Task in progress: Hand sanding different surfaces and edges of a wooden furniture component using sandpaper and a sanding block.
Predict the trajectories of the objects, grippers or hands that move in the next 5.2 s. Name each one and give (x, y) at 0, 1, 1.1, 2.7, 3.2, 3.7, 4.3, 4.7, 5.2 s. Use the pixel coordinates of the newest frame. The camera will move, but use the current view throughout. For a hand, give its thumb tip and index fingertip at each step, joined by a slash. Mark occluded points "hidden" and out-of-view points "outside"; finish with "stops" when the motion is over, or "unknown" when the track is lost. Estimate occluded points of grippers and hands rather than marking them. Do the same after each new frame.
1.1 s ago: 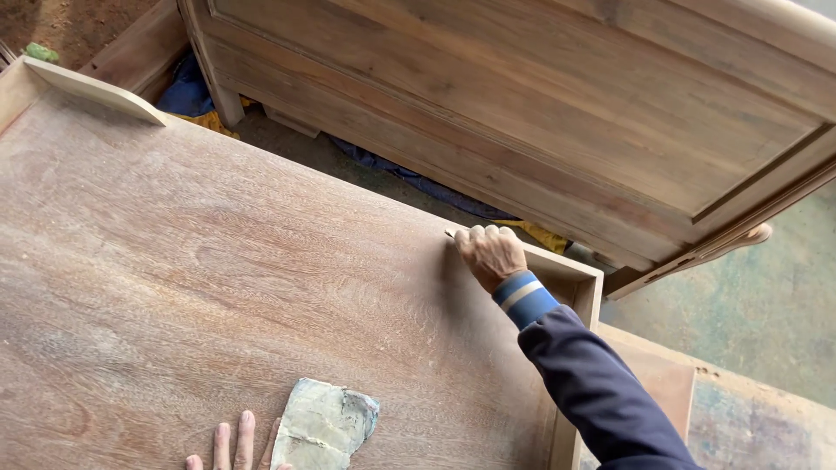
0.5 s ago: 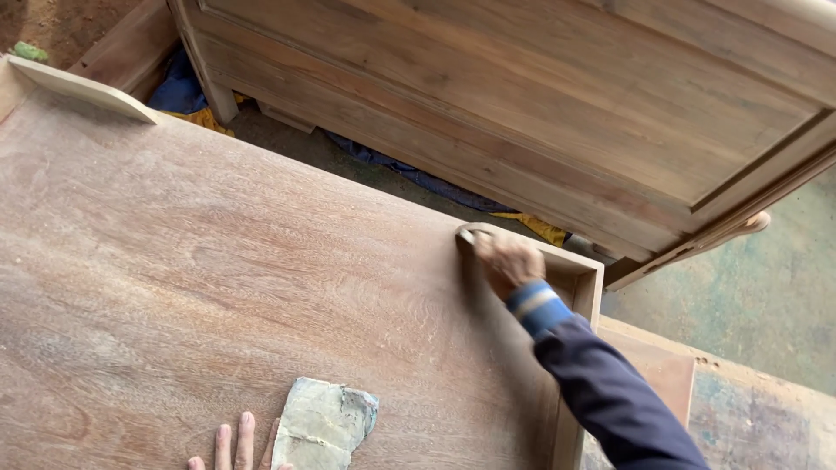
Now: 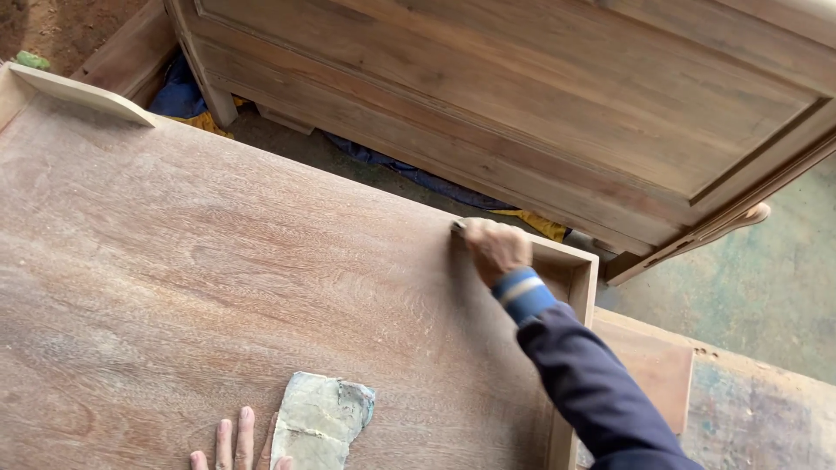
small folded sandpaper: (461, 228) (481, 223) (519, 233) (486, 221) (529, 235) (582, 265) (497, 248) (490, 246) (452, 230)
right hand: (482, 228)/(485, 237) (495, 224)/(495, 228) (518, 233)/(525, 241) (497, 245)/(486, 205) (553, 250)/(545, 222) (584, 266)/(591, 265) (519, 254)/(522, 255) (511, 252)/(516, 254) (469, 235)/(475, 234)

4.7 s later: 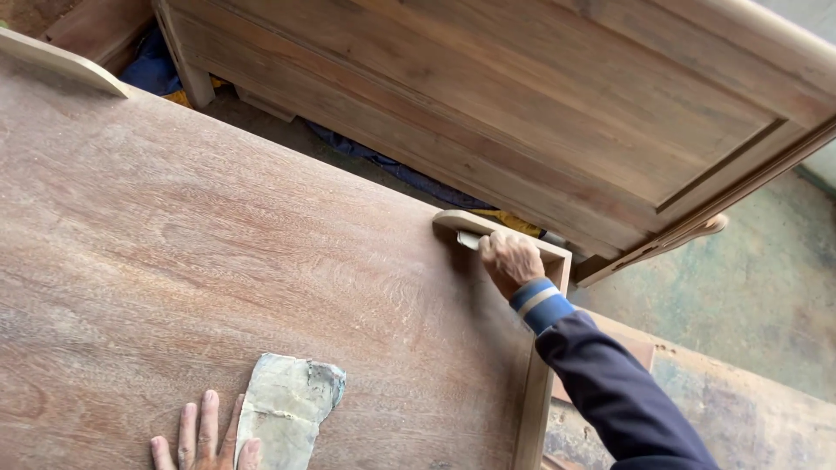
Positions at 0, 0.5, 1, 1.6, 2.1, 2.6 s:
small folded sandpaper: (470, 240) (433, 223) (418, 216) (443, 216) (445, 204) (461, 208)
right hand: (491, 247)/(496, 249) (450, 228)/(456, 227) (449, 224)/(445, 217) (466, 220)/(471, 228) (472, 209)/(474, 216) (484, 208)/(488, 217)

